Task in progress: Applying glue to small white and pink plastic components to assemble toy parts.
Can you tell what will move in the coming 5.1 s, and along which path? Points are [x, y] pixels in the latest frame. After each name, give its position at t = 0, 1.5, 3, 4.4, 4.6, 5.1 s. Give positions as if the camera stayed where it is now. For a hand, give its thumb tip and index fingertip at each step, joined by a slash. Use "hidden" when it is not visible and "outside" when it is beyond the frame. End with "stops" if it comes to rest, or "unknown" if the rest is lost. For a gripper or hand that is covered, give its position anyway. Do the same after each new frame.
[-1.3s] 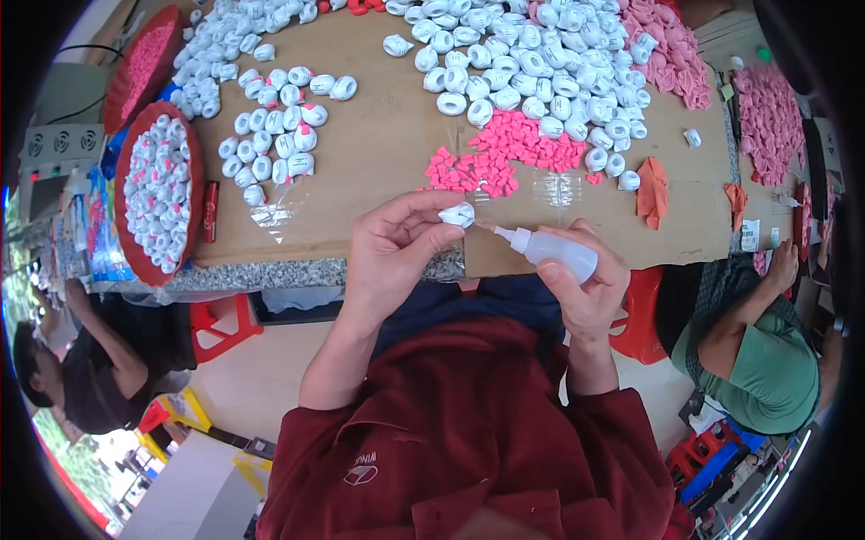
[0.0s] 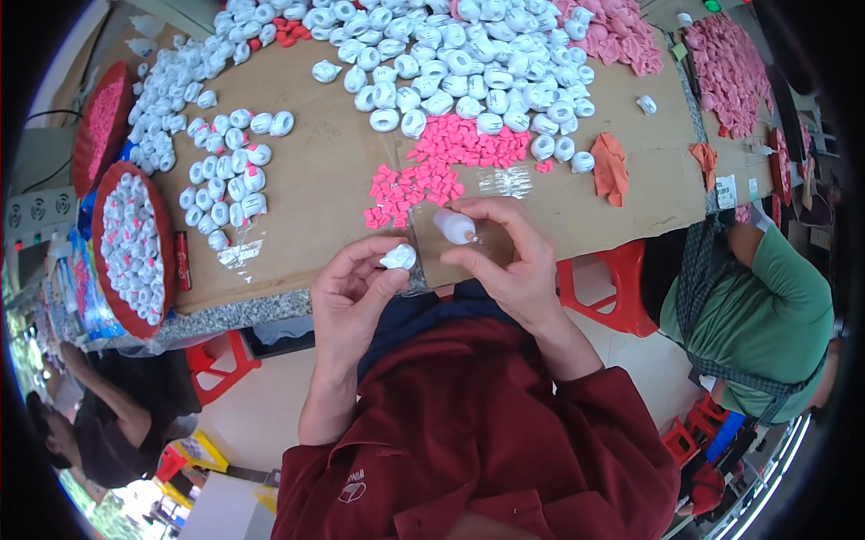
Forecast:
translucent glue bottle: [456, 225] [453, 223] [513, 258] [465, 224] stops
white plastic toy part: [399, 256] [460, 284] [321, 143] stops
white plastic toy part: [385, 120] [385, 120] [391, 224] [404, 252] [409, 259] [446, 266]
small pink plastic piece: [545, 166] [472, 279] [322, 155] stops
small pink plastic piece: hidden [513, 182] [513, 182] [513, 182] [513, 182] [477, 261]
left hand: [400, 271]/[393, 241] [453, 294]/[457, 268] [381, 236]/[383, 202] [395, 265]/[396, 232] [396, 270]/[400, 237] [441, 282]/[434, 250]
right hand: [466, 240]/[474, 208] [481, 280]/[486, 274] [491, 276]/[502, 240] [476, 239]/[485, 207] [537, 198]/[539, 181] [492, 263]/[488, 252]

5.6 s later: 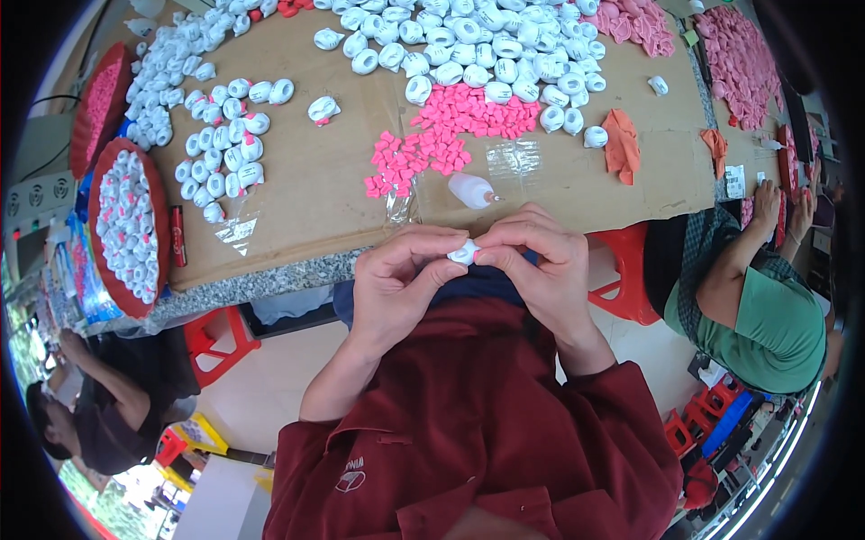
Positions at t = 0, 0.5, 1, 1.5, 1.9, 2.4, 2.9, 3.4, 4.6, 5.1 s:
translucent glue bottle: [472, 190] [472, 190] [537, 210] [516, 222] [518, 221] [523, 205] [470, 197] stops
white plastic toy part: [462, 252] [315, 163] [274, 137] stops
white plastic toy part: [419, 90] [419, 90] [408, 129] [400, 193] [396, 190] [395, 203] [411, 226] [433, 237] [466, 258] [304, 198]
small pink plastic piece: [476, 252] [315, 170] hidden hidden hidden hidden hidden hidden hidden hidden
left hand: [458, 266]/[458, 242] [330, 167]/[320, 147] [411, 141]/[403, 114] [393, 205]/[398, 171] [390, 204]/[393, 171] [390, 220]/[390, 186] [403, 242]/[402, 209] [422, 252]/[421, 217] [459, 267]/[463, 251] [330, 199]/[312, 177]
right hand: [484, 255]/[485, 244] [493, 226]/[513, 200] [518, 230]/[539, 182] [502, 238]/[503, 203] [503, 235]/[504, 204] [507, 219]/[518, 178] [529, 158]/[533, 141] [513, 181]/[513, 166] [495, 246]/[493, 241] [530, 202]/[520, 189]

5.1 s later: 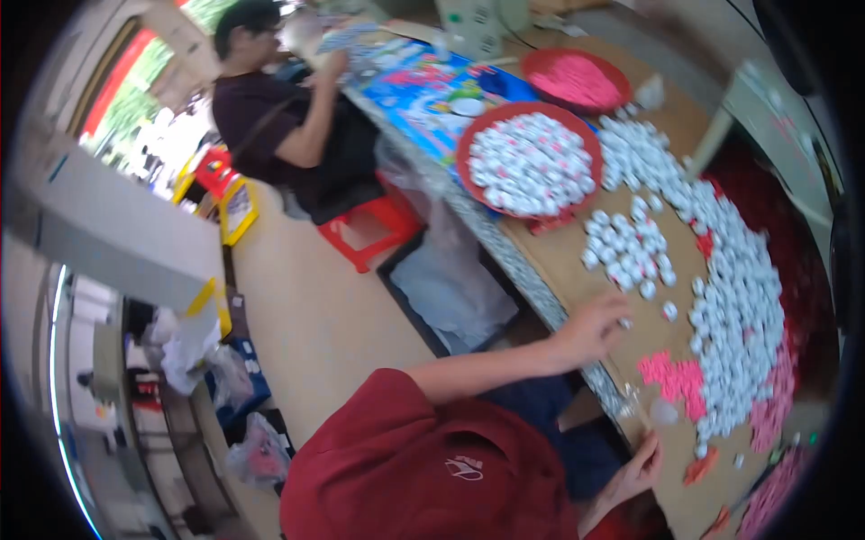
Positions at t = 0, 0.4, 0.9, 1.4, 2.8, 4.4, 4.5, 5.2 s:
translucent glue bottle: [662, 412] [662, 412] [670, 433] [671, 443] [665, 437] [654, 407] stops
white plastic toy part: [697, 344] [697, 344] [686, 340] [652, 372] [643, 383] [631, 396] [630, 399] [631, 422]
left hand: [616, 333]/[627, 317] [657, 322]/[667, 315] [679, 334]/[686, 331] [642, 373]/[654, 360] [637, 376]/[646, 371] [620, 400]/[636, 387] [619, 401]/[636, 389] [620, 417]/[641, 417]
right hand: [651, 440]/[651, 431] [632, 421]/[673, 412] [649, 431]/[669, 423] [650, 441]/[664, 431] [651, 435]/[658, 425] [646, 439]/[654, 433] [643, 439]/[652, 433] [630, 430]/[635, 430]

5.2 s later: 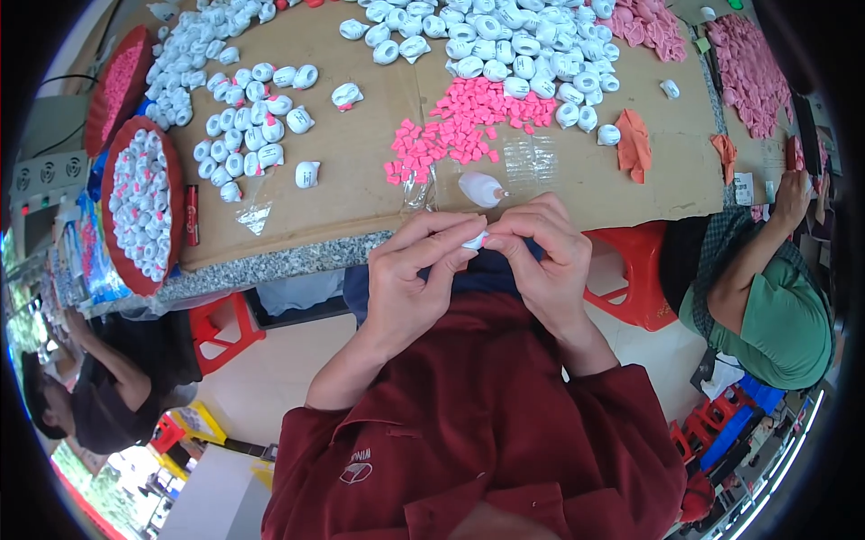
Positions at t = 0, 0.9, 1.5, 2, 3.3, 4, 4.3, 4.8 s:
translucent glue bottle: [480, 189] [500, 194] [544, 233] [532, 226] [490, 186] stops
white plastic toy part: [474, 240] [384, 158] [335, 117] stops
white plastic toy part: [385, 53] [390, 49] [435, 205] [418, 194] [427, 215] [472, 231] [479, 237] [410, 204]
left hand: [461, 243]/[481, 218] [387, 58]/[390, 32] [435, 219]/[435, 179] [418, 210]/[414, 173] [425, 233]/[416, 204] [463, 246]/[469, 214] [472, 250]/[481, 222] [408, 213]/[411, 190]
right hand: [493, 237]/[496, 231] [489, 207]/[501, 170] [528, 251]/[540, 204] [519, 239]/[520, 203] [521, 193]/[532, 161] [505, 241]/[511, 228] [500, 240]/[508, 231] [498, 233]/[510, 224]

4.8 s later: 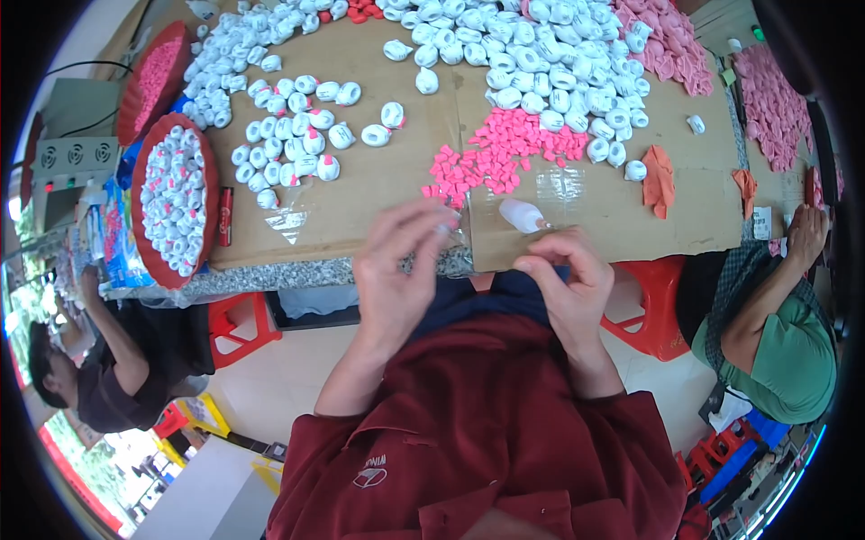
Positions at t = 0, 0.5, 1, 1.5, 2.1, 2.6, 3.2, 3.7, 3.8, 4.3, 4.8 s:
translucent glue bottle: [522, 216] [535, 225] [568, 258] [561, 255] [565, 234] [519, 217] stops
white plastic toy part: [427, 82] [437, 86] [455, 220] [459, 223] [455, 228] [465, 243] [495, 255] [505, 264] [506, 265] [490, 272] hidden
small pink plastic piece: hidden hidden hidden hidden hidden [559, 161] [558, 160] [517, 260] [518, 261] [502, 275] hidden
left hand: [440, 234]/[445, 213] [443, 100]/[443, 72] [458, 238]/[454, 195] [461, 243]/[458, 202] [459, 247]/[452, 204] [464, 262]/[459, 225] [491, 273]/[489, 237] [505, 280]/[503, 247] [508, 281]/[505, 249] [489, 282]/[490, 258] [402, 138]/[398, 107]
right hand: [525, 260]/[537, 252] [521, 240]/[542, 209] [547, 272]/[553, 232] [544, 262]/[543, 233] [544, 245]/[556, 205] [573, 183]/[577, 170] [573, 169]/[574, 161] [535, 275]/[533, 263] [534, 278]/[535, 262] [518, 271]/[520, 263] [508, 252]/[540, 197]

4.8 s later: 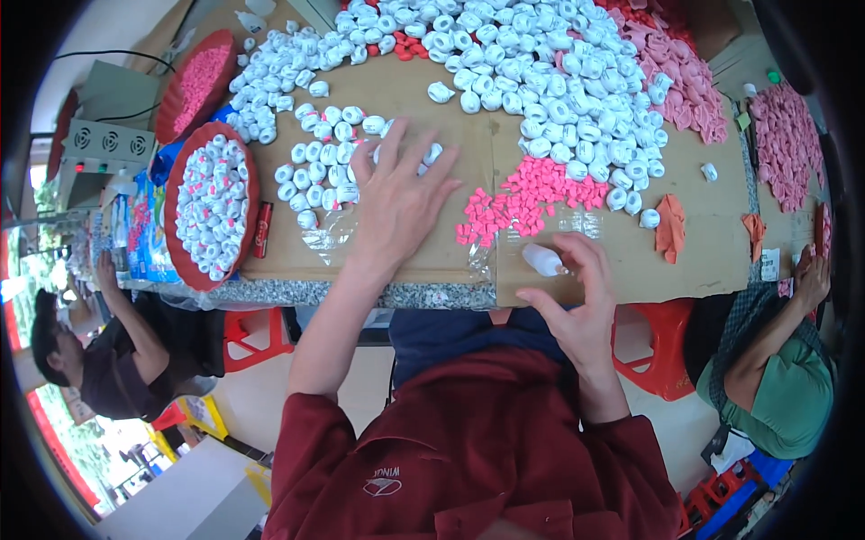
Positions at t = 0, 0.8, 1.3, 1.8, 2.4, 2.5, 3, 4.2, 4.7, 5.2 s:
translucent glue bottle: [543, 259] [578, 279] [570, 294] [569, 291] [559, 264] [545, 256] stops
white plastic toy part: [432, 154] [378, 128] stops
white plastic toy part: [441, 93] [467, 164] [485, 251] [481, 248] [486, 269] [490, 272] [500, 279] [445, 240] [408, 225] [371, 210]
small pink plastic piece: hidden hidden hidden hidden hidden hidden [549, 219] [453, 243] hidden hidden
handful of white plastic toy parts: hidden hidden hidden hidden hidden hidden hidden [491, 96] [474, 66] [474, 170]
left hand: [444, 178]/[443, 148] [468, 175]/[470, 151] [481, 265]/[481, 236] [479, 263]/[479, 235] [484, 284]/[481, 252] [486, 287]/[483, 255] [495, 294]/[493, 263] [441, 251]/[445, 234] [504, 71]/[488, 36] [487, 179]/[482, 147]
right hand: [531, 291]/[564, 243] [556, 289]/[570, 260] [553, 307]/[560, 274] [554, 304]/[559, 276] [550, 280]/[566, 246] [545, 276]/[560, 242] [567, 225]/[567, 215] [542, 297]/[552, 285] [534, 274]/[548, 248] [542, 272]/[555, 246]

